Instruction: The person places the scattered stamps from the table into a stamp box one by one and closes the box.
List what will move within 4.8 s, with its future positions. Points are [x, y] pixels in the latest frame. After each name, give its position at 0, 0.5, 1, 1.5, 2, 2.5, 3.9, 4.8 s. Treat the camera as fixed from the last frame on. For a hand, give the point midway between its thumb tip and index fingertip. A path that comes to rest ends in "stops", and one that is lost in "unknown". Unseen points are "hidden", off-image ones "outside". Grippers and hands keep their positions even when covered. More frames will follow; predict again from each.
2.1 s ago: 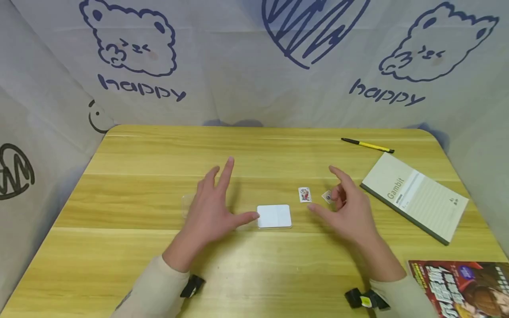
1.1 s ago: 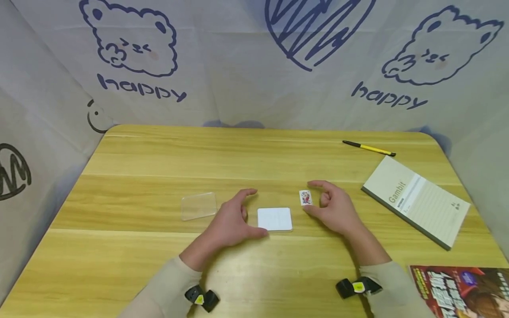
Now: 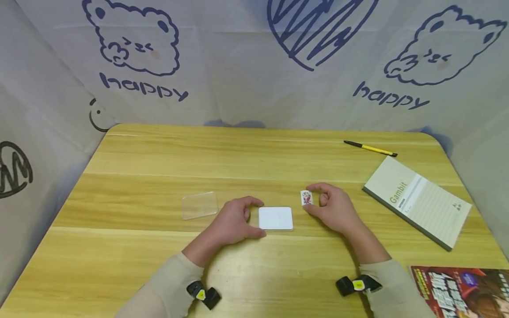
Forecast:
white stamp with red picture: [307, 198] [305, 197] [292, 199] [275, 209] [270, 215] stops
right hand: [301, 195] [299, 195] [287, 199] [271, 208] [266, 214] [265, 216] [311, 200] [324, 198]

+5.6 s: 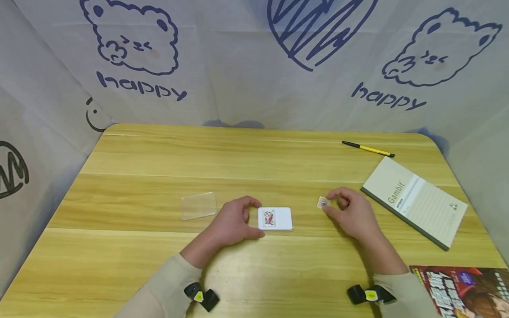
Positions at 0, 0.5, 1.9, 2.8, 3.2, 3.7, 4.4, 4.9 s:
tan stamp with dark emblem: [324, 203] [322, 205] [309, 209] [289, 215] stops
right hand: [320, 201] [318, 203] [305, 206] [286, 214] [284, 216] stops

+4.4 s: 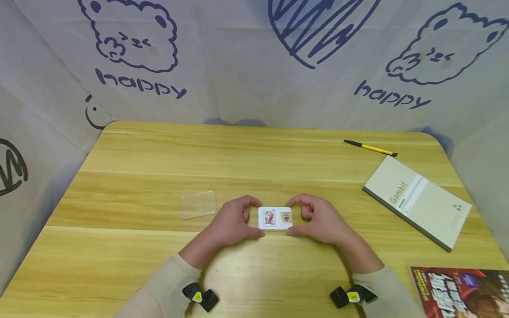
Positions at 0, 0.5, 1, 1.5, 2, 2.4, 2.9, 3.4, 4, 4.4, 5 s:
clear plastic box lid: [198, 205] [198, 205] [198, 205] [198, 204] [214, 204] [250, 205] [274, 213] [275, 216] stops
left hand: [261, 217] [255, 214] [204, 203] [192, 205] [206, 206] [240, 206] [262, 212] [263, 215] stops

